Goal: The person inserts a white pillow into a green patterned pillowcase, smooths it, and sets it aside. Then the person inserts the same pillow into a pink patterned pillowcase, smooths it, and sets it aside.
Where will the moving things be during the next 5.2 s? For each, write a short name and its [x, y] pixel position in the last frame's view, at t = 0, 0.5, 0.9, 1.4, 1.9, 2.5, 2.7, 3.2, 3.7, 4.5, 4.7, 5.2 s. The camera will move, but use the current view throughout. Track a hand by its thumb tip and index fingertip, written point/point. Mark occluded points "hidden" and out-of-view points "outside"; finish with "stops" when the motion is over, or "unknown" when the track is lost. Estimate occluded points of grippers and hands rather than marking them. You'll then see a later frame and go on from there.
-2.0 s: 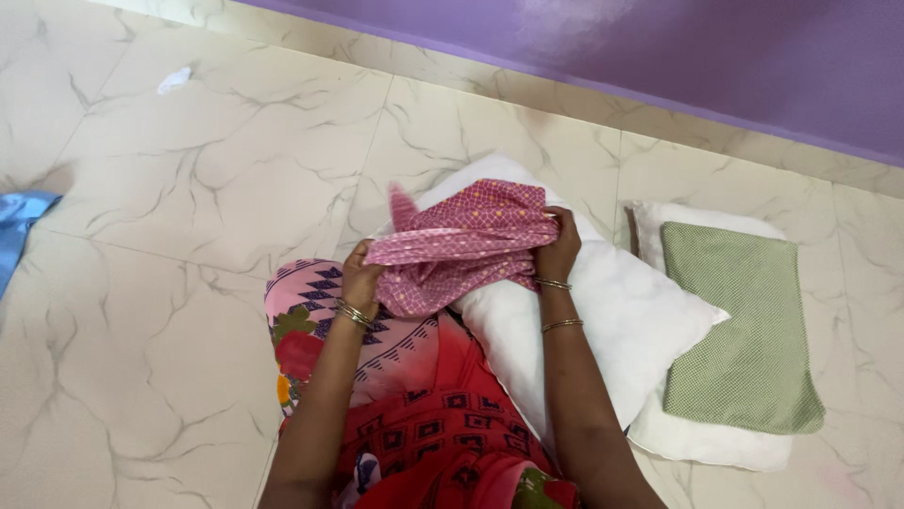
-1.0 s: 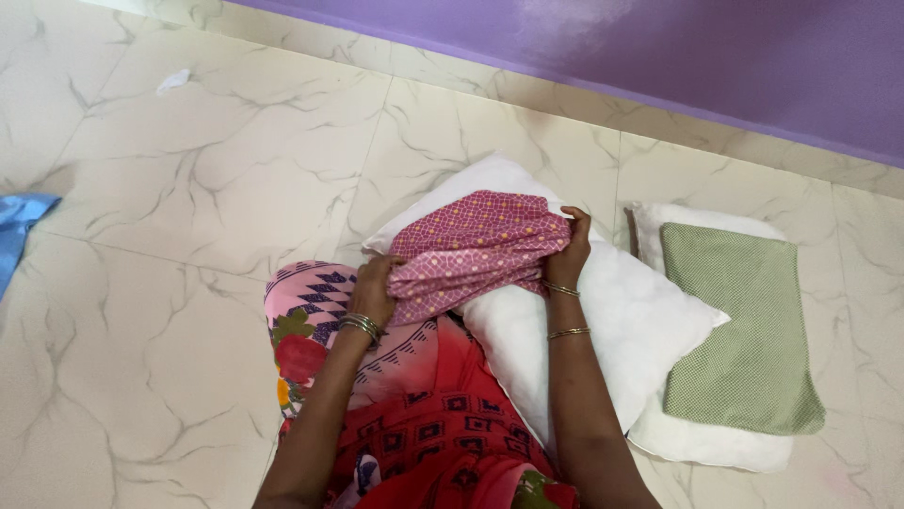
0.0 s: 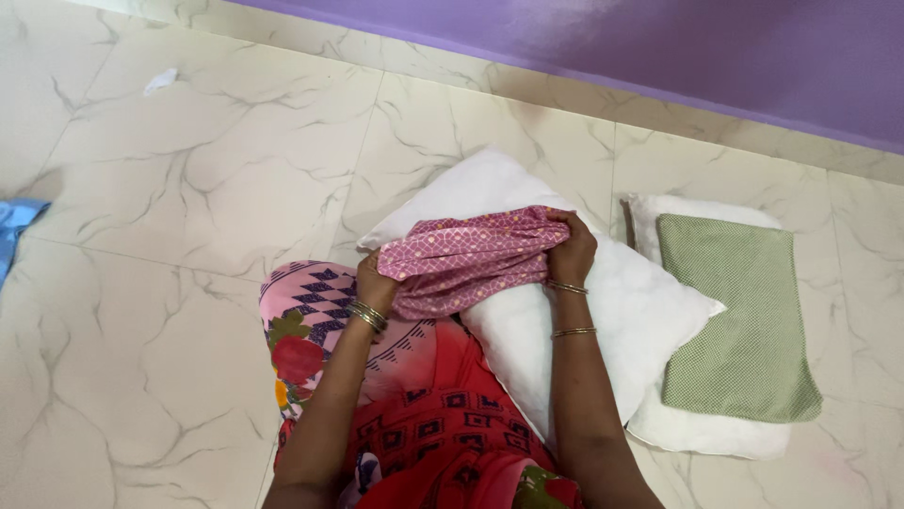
pink patterned pillowcase: [470, 259] [481, 256] [477, 261] [475, 263] [435, 221] [403, 146] [400, 141] [416, 169] [449, 149] [430, 184] [419, 197] [425, 218]
white pillow: [540, 303] [540, 303] [540, 303] [540, 303] [540, 303] [540, 303] [540, 303] [499, 268] [523, 266] [505, 311] [500, 310] [510, 321]
left hand: [410, 260]/[406, 250] [397, 270]/[397, 255] [400, 269]/[404, 242] [385, 276]/[384, 249] [350, 209]/[333, 184] [328, 161]/[320, 141] [349, 182]/[341, 156] [366, 235]/[361, 210] [391, 216]/[389, 211] [369, 278]/[363, 259] [364, 266]/[354, 242] [394, 273]/[395, 271]
right hand: [555, 227]/[553, 212] [570, 223]/[575, 206] [564, 222]/[567, 214] [558, 222]/[565, 215] [518, 189]/[517, 184] [478, 132]/[472, 119] [469, 104]/[469, 88] [483, 156]/[489, 147] [536, 141]/[522, 143] [506, 189]/[518, 166] [493, 193]/[508, 174] [487, 195]/[503, 181]

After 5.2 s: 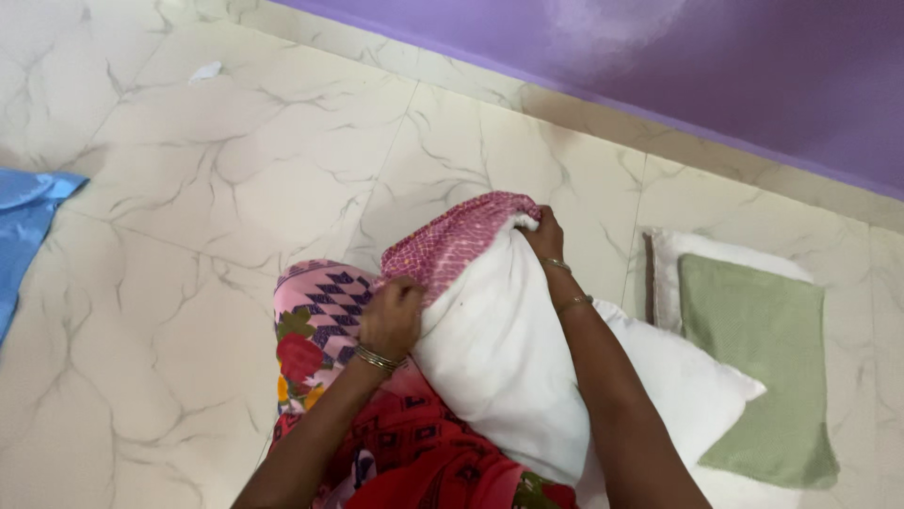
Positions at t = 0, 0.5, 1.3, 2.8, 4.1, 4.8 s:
pink patterned pillowcase: [452, 240] [453, 235] [456, 239] [474, 236] [466, 228] [459, 247]
white pillow: [525, 353] [529, 359] [562, 348] [577, 346] [573, 337] [557, 353]
left hand: [416, 293]/[418, 291] [445, 299]/[428, 242] [544, 271]/[541, 269] [459, 292]/[460, 273] [438, 269]/[435, 250] [470, 312]/[468, 287]
right hand: [515, 223]/[533, 210] [502, 221]/[515, 199] [473, 277]/[480, 248] [433, 299]/[441, 276] [450, 272]/[450, 263] [546, 227]/[541, 221]

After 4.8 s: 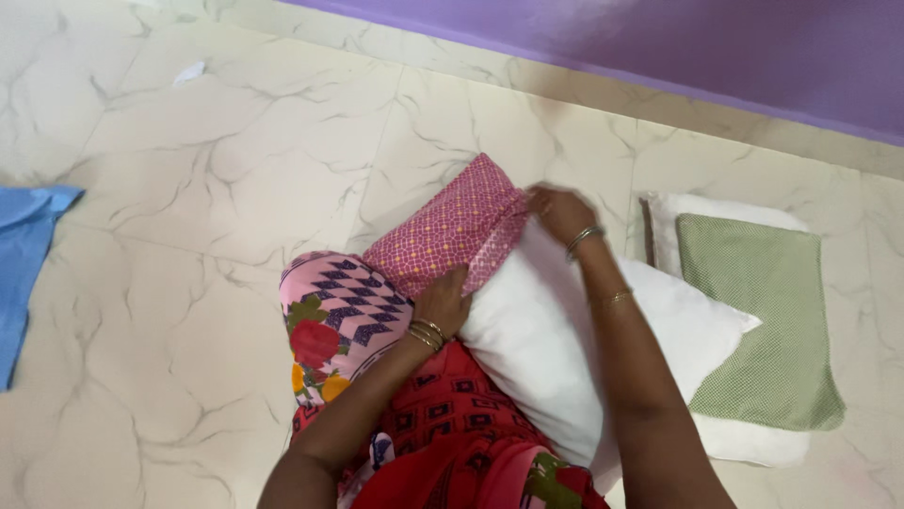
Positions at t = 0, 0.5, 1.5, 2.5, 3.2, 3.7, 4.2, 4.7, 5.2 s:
pink patterned pillowcase: [452, 230] [444, 205] [468, 214] [480, 230] [495, 220] [489, 211] [462, 209] [440, 179] [474, 232]
white pillow: [558, 325] [537, 320] [540, 325] [571, 318] [568, 303] [551, 318] [515, 319] [479, 323] [487, 366]
left hand: [469, 293]/[464, 269] [470, 248]/[463, 212] [499, 259]/[506, 247] [473, 287]/[474, 270] [472, 319]/[463, 307] [462, 292]/[476, 265] [451, 311]/[439, 281] [515, 207]/[516, 200] [560, 321]/[563, 317]
right hand: [536, 203]/[531, 198] [513, 256]/[535, 238] [524, 256]/[531, 237] [462, 279]/[471, 249] [472, 241]/[476, 219] [616, 243]/[623, 224] [554, 286]/[564, 249] [491, 311]/[487, 258] [522, 319]/[536, 281]

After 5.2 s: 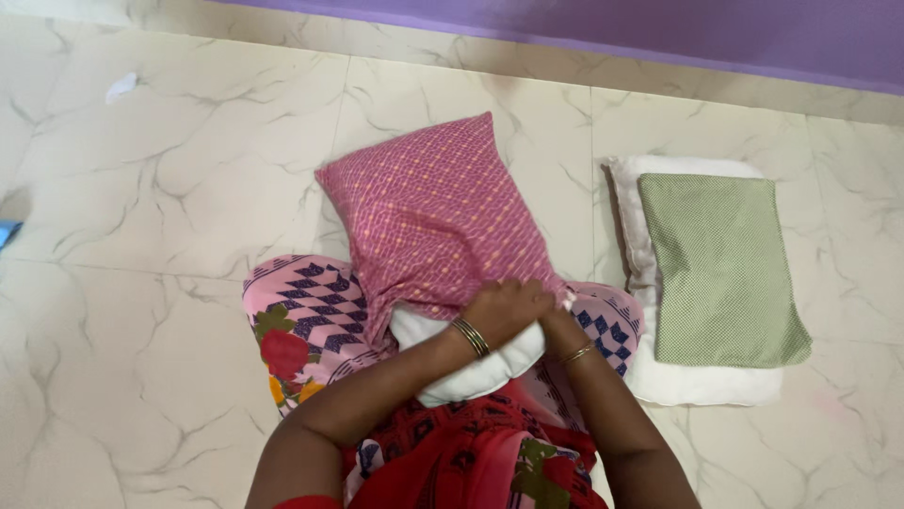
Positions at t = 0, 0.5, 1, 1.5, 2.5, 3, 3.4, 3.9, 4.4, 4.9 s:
pink patterned pillowcase: [438, 219] [448, 215] [440, 216] [430, 199] [413, 138] [416, 143] [419, 159] stops
white pillow: [466, 353] [472, 343] [486, 322] [521, 293] [433, 226] [431, 236] [444, 265] [435, 262] [428, 268] [439, 281]
left hand: [532, 300]/[536, 295] [395, 290]/[411, 271] [428, 298]/[442, 281] [443, 335]/[441, 327] [419, 221]/[427, 218] [423, 223]/[436, 224] [432, 272]/[428, 270] [417, 266]/[406, 262] [346, 256]/[354, 257] [391, 275]/[375, 247]
right hand: [497, 301]/[507, 261] [454, 363]/[450, 294] [473, 332]/[454, 304] [431, 282]/[426, 264] [506, 239]/[518, 236] [483, 251]/[486, 247] [510, 264]/[508, 267] [510, 264]/[539, 237] [514, 254]/[514, 250] [502, 266]/[506, 258]

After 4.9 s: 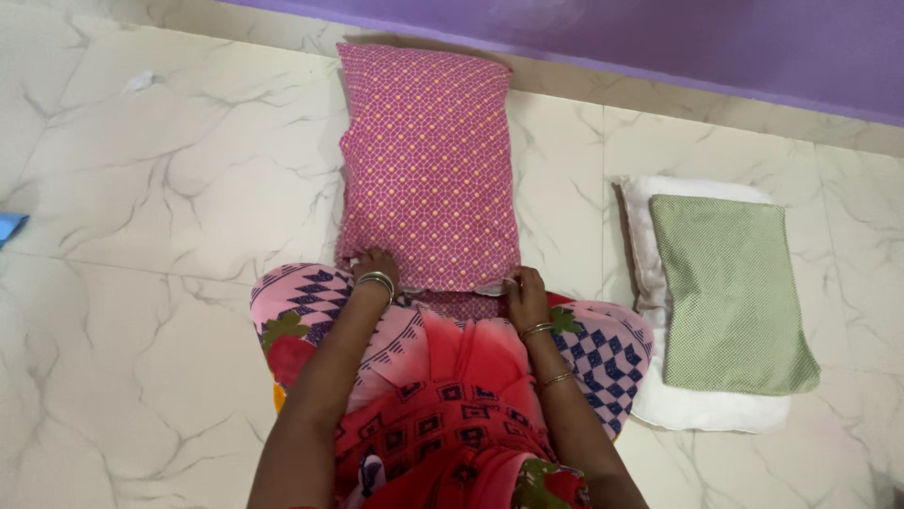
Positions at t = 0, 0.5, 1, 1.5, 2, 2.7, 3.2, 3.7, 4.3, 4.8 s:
pink patterned pillowcase: [428, 170] [437, 158] [444, 165] [445, 164] [445, 165] [449, 171] [464, 169] [485, 162] [482, 176] [470, 175]
white pillow: [445, 291] hidden hidden hidden [397, 255] hidden hidden hidden hidden hidden
left hand: [397, 283]/[382, 253] [407, 269]/[391, 243] [456, 303]/[448, 271] [462, 309]/[464, 293] [372, 269]/[362, 249] [378, 242]/[375, 245] [415, 216]/[411, 218] [407, 229]/[397, 233] [399, 246]/[389, 241] [527, 289]/[529, 265]
right hand: [510, 280]/[514, 271] [471, 295]/[474, 289] [471, 300]/[475, 270] [481, 301]/[482, 285] [530, 275]/[536, 268] [548, 275]/[549, 274] [569, 264]/[563, 264] [567, 264]/[573, 256] [545, 276]/[540, 274] [542, 272]/[541, 267]

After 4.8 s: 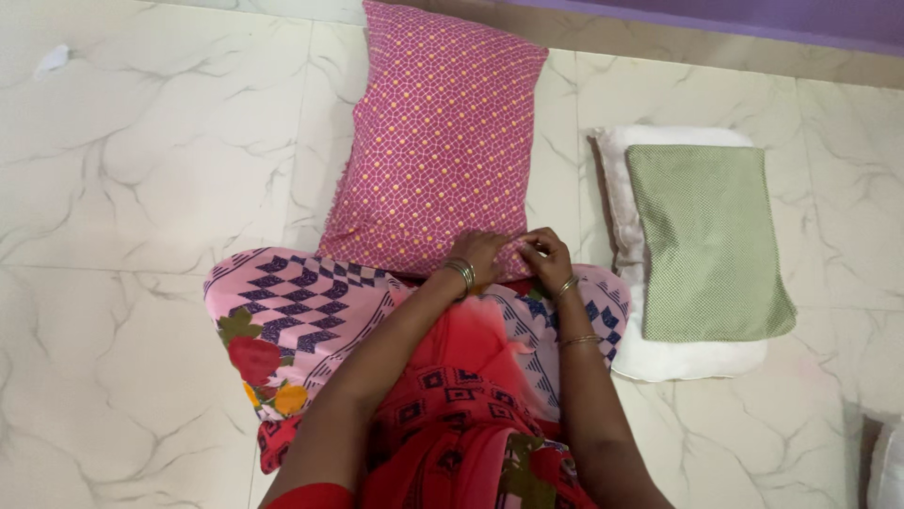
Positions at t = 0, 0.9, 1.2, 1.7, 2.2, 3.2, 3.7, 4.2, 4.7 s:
pink patterned pillowcase: [438, 144] [433, 138] [433, 140] [440, 143] [435, 149] [454, 172] [456, 181] stops
left hand: [505, 264]/[507, 238] [491, 263]/[491, 257] [482, 254]/[483, 253] [369, 250]/[357, 251] [313, 191]/[306, 194] [451, 168]/[443, 137] [457, 178]/[441, 142] [454, 184]/[439, 149] [386, 186]/[362, 158]
right hand: [520, 246]/[519, 240] [489, 255]/[480, 278] [475, 254]/[467, 262] [486, 256]/[487, 266] [483, 245]/[487, 256] [468, 171]/[473, 147] [464, 167]/[483, 130] [461, 177]/[484, 140] [542, 200]/[579, 182]

